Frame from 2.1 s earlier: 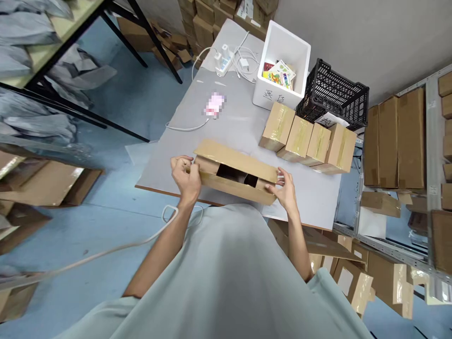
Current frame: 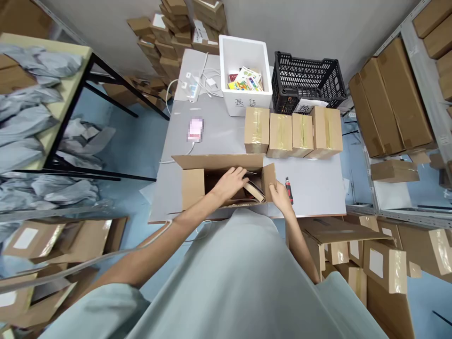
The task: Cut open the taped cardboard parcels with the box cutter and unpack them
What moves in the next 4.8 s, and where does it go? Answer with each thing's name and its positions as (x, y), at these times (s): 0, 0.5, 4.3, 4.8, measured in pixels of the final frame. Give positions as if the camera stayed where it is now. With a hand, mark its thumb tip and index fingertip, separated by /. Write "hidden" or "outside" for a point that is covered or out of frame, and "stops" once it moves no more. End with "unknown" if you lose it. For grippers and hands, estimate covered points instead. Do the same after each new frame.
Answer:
book with dark illustrated cover: (253, 188) (244, 177) (278, 154) (237, 142)
left hand: (241, 180)/(246, 184) (225, 177)/(225, 177) (285, 174)/(291, 151) (208, 131)/(197, 114)
right hand: (270, 184)/(269, 189) (267, 180)/(264, 181) (252, 151)/(261, 131) (232, 149)/(242, 127)

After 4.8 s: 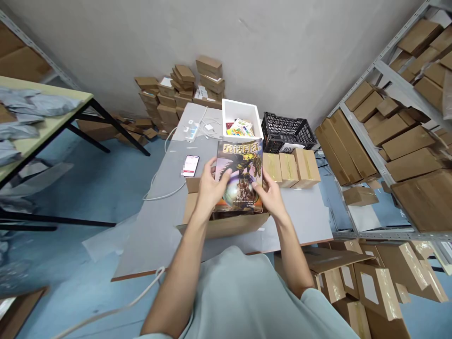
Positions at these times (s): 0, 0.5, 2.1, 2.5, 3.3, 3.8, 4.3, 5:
open cardboard box with foam wrap: (222, 215) (222, 215) (222, 215) (222, 215) (222, 215) (225, 219) (160, 251) outside
book with dark illustrated cover: (239, 176) (235, 175) (255, 175) (281, 148) (277, 136) stops
left hand: (231, 168)/(220, 157) (230, 170)/(225, 173) (252, 167)/(246, 166) (281, 150)/(280, 149) (241, 134)/(233, 133) (200, 209)/(183, 214) outside unknown
right hand: (252, 180)/(255, 165) (231, 192)/(249, 169) (276, 178)/(272, 177) (298, 152)/(297, 152) (285, 173)/(286, 175) (266, 207)/(260, 207) (173, 251)/(181, 247) unknown

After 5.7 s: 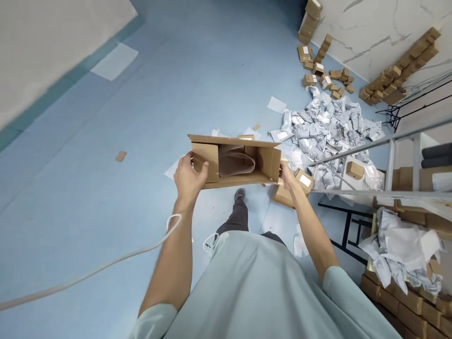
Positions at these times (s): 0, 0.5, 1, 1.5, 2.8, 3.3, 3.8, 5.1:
open cardboard box with foam wrap: (235, 161) (220, 106) (222, 122) (222, 122) hidden hidden hidden hidden
left hand: (207, 164)/(194, 153) (188, 107)/(176, 96) (215, 165)/(212, 162) (288, 228)/(289, 225) outside outside outside outside

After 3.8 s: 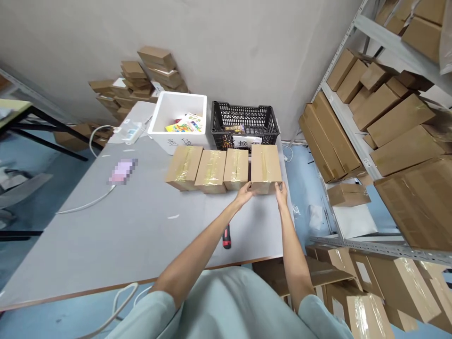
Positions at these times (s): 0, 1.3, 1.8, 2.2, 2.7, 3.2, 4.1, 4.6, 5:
large taped parcel with white labels: (266, 168) (190, 222) (131, 251) (142, 251) (147, 243) (162, 235) (150, 234) (162, 233) (165, 230)
left hand: (257, 194)/(256, 182) (148, 229)/(152, 217) unknown

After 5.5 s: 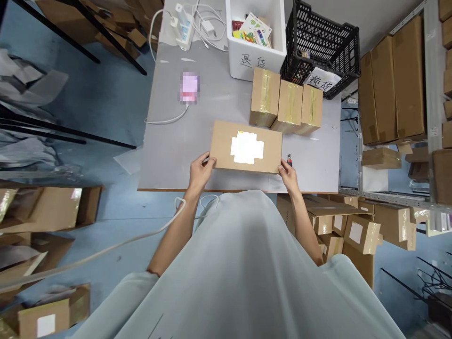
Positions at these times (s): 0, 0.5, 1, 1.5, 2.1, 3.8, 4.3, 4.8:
large taped parcel with white labels: (246, 148) (245, 154) (244, 149) (243, 156) (250, 158) (217, 155) (209, 158) (243, 162)
left hand: (213, 159)/(215, 152) (206, 161)/(212, 159) (204, 160)/(215, 162) (210, 155)/(210, 153) (220, 156)/(219, 156) (179, 152)/(183, 155) (174, 156)/(179, 158) (211, 160)/(213, 155)
right hand: (277, 165)/(276, 157) (277, 168)/(274, 166) (271, 172)/(270, 169) (274, 163)/(272, 163) (279, 164)/(278, 167) (215, 168)/(219, 163) (188, 174)/(187, 171) (272, 173)/(272, 171)

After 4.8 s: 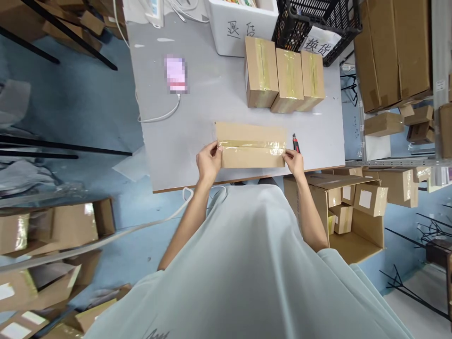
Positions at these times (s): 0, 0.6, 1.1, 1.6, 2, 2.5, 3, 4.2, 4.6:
small taped cardboard parcel: (261, 72) (261, 72) (261, 72) (259, 67) (271, 74) (288, 75) stops
small taped cardboard parcel: (289, 79) (289, 79) (289, 79) (284, 79) (297, 83) (315, 80) stops
small taped cardboard parcel: (312, 80) (312, 80) (312, 80) (310, 79) (321, 83) (337, 81) stops
red and black box cutter: (296, 144) (296, 144) (296, 144) (296, 144) (296, 144) (296, 144) (291, 142) (279, 116) (236, 136)
left hand: (219, 148)/(219, 142) (229, 162)/(226, 158) (211, 141)/(200, 132) (261, 82)/(241, 76) (269, 91)/(258, 86) (284, 95)/(267, 83) (208, 127)/(210, 134) (229, 143)/(224, 131) (227, 144)/(224, 131)
right hand: (282, 153)/(281, 151) (283, 160)/(283, 159) (291, 141)/(290, 138) unknown

